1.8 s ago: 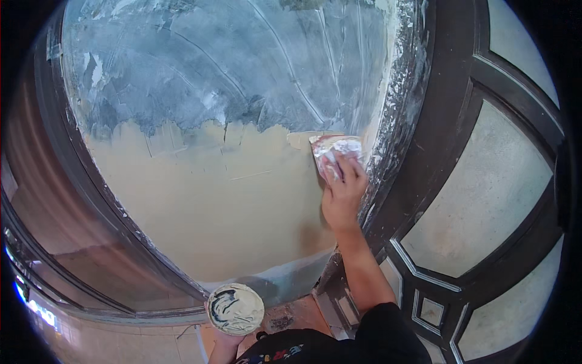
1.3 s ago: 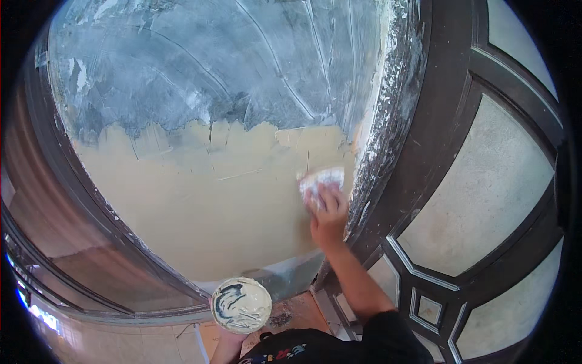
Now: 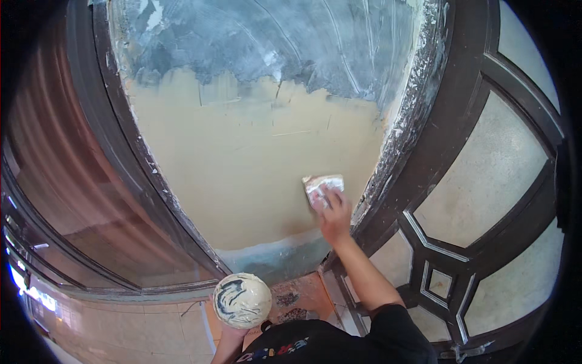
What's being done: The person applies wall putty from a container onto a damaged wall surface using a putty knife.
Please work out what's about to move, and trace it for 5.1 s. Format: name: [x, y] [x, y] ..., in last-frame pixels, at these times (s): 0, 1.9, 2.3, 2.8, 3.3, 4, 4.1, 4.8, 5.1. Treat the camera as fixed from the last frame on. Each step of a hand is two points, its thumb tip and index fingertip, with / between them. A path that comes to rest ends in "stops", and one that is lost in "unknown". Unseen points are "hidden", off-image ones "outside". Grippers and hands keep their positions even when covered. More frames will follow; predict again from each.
round putty container: [242, 300] [219, 303] [219, 301] [214, 298] [211, 300] [249, 275] [251, 274] [278, 263] [296, 264]
red plastic putty scraper: [324, 191] [262, 228] [246, 163] [233, 179] [258, 262] [294, 234] [295, 235] [332, 238] [319, 251]
left hand: [218, 297]/[234, 283] [208, 302]/[212, 287] [216, 299]/[215, 285] [224, 303]/[211, 284] [200, 298]/[208, 285] [209, 273]/[238, 256] [212, 271]/[241, 254] [244, 270]/[267, 246] [273, 277]/[285, 250]
right hand: [321, 207]/[315, 193] [264, 244]/[254, 233] [243, 191]/[232, 177] [233, 206]/[217, 198] [260, 269]/[248, 263] [303, 240]/[304, 231] [304, 242]/[304, 232] [338, 239]/[335, 234] [328, 250]/[324, 241]

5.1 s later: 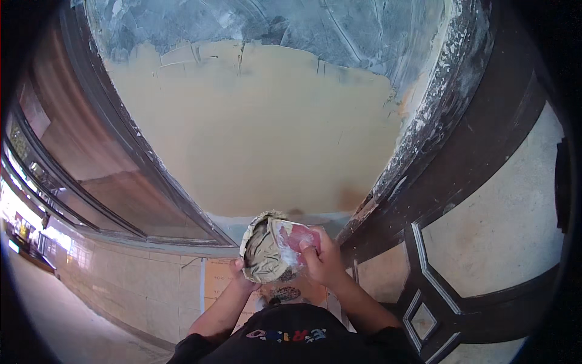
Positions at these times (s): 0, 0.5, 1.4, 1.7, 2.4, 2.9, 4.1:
round putty container: [265, 248] [278, 247] [264, 242] [261, 242] [266, 244] [263, 257] [234, 258]
red plastic putty scraper: [295, 242] [287, 257] [299, 240] [299, 237] [289, 245] [342, 196] [377, 136]
left hand: [233, 255]/[262, 230] [244, 251]/[275, 235] [240, 253]/[261, 226] [235, 251]/[258, 224] [252, 253]/[272, 231] [231, 251]/[257, 238] [204, 254]/[227, 240]
right hand: [304, 244]/[304, 232] [297, 263]/[292, 252] [307, 241]/[308, 229] [309, 235]/[309, 224] [301, 238]/[297, 229] [351, 208]/[349, 196] [370, 153]/[368, 132]

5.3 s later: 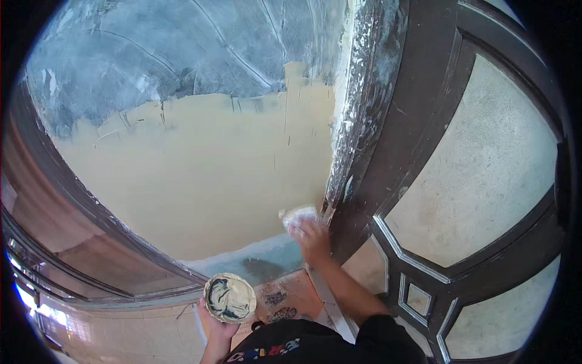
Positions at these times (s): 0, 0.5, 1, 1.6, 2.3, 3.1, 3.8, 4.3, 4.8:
round putty container: [229, 298] [228, 299] [244, 297] [249, 308] [243, 305] [232, 308] [202, 309] [209, 298] [202, 290]
red plastic putty scraper: [299, 220] [289, 218] [301, 104] [294, 74] [305, 84] [312, 111] [293, 239] [299, 202] [278, 261]
left hand: [200, 297]/[221, 282] [196, 300]/[220, 284] [209, 296]/[234, 281] [215, 312]/[236, 293] [211, 306]/[234, 287] [199, 309]/[222, 290] [172, 309]/[192, 293] [180, 294]/[204, 283] [174, 280]/[199, 271]
right hand: [299, 233]/[292, 222] [288, 234]/[278, 224] [298, 142]/[287, 124] [296, 112]/[281, 94] [311, 127]/[296, 105] [307, 140]/[299, 119] [297, 251]/[288, 240] [291, 220]/[282, 206] [286, 262]/[288, 254]

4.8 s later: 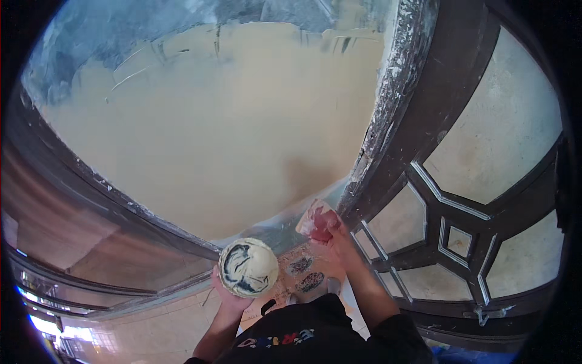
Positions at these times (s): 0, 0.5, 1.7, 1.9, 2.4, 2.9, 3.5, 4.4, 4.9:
round putty container: [247, 268] [255, 254] [292, 243] [297, 241] [313, 237] [317, 241] [295, 247] [272, 249] [263, 246]
red plastic putty scraper: [318, 221] [302, 212] [335, 205] [333, 222] [352, 220] [343, 222] [308, 250] [299, 231] [276, 242]
left hand: [212, 265]/[240, 248] [215, 256]/[243, 235] [251, 254]/[277, 224] [255, 254]/[280, 223] [286, 263]/[297, 226] [302, 265]/[307, 231] [266, 255]/[289, 232] [242, 263]/[263, 233] [237, 259]/[258, 229]
right hand: [329, 221]/[326, 213] [318, 216]/[310, 205] [346, 213]/[339, 208] [347, 219]/[339, 216] [360, 210]/[354, 207] [351, 217]/[346, 211] [315, 242]/[306, 236] [305, 221]/[299, 214] [285, 239]/[283, 232]

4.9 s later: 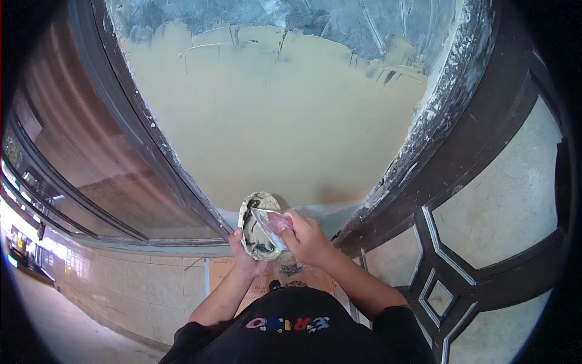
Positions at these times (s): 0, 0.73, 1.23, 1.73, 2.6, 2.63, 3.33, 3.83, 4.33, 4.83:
round putty container: [261, 227] [267, 229] [275, 241] [279, 239] [268, 244] [266, 245] [254, 247] stops
red plastic putty scraper: [274, 226] [274, 233] [276, 245] [289, 238] [340, 204] [341, 205] [388, 99] [390, 92] [385, 82] [420, 71]
left hand: [235, 228]/[264, 211] [237, 222]/[269, 212] [243, 227]/[279, 223] [249, 231]/[278, 221] [237, 239]/[264, 225] [235, 240]/[262, 227] [221, 244]/[246, 228] [215, 243]/[240, 227] [221, 239]/[246, 227] [222, 242]/[246, 229]
right hand: [282, 226]/[283, 220] [281, 234]/[279, 224] [285, 243]/[283, 233] [301, 230]/[298, 225] [348, 209]/[342, 201] [351, 208]/[345, 201] [388, 124]/[387, 106] [384, 117]/[381, 100] [382, 110]/[379, 90] [416, 98]/[412, 69]

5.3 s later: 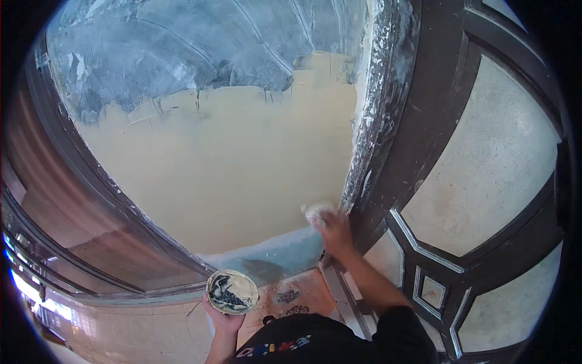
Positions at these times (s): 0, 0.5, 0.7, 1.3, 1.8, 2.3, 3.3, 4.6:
round putty container: [232, 292] [241, 292] [235, 295] [232, 298] [229, 295] [214, 299] [215, 297] [261, 279]
red plastic putty scraper: [319, 215] [322, 171] [306, 228] [299, 238] [248, 124] [233, 191] [276, 172] [293, 252]
left hand: [203, 292]/[223, 277] [210, 291]/[231, 276] [204, 296]/[224, 279] [200, 297]/[222, 283] [200, 292]/[222, 279] [188, 292]/[209, 282] [189, 290]/[210, 280] [227, 283]/[252, 264]
right hand: [323, 231]/[315, 220] [319, 188]/[316, 178] [310, 238]/[302, 229] [297, 251]/[290, 243] [245, 151]/[234, 136] [235, 210]/[223, 203] [271, 192]/[260, 178] [302, 259]/[300, 252]

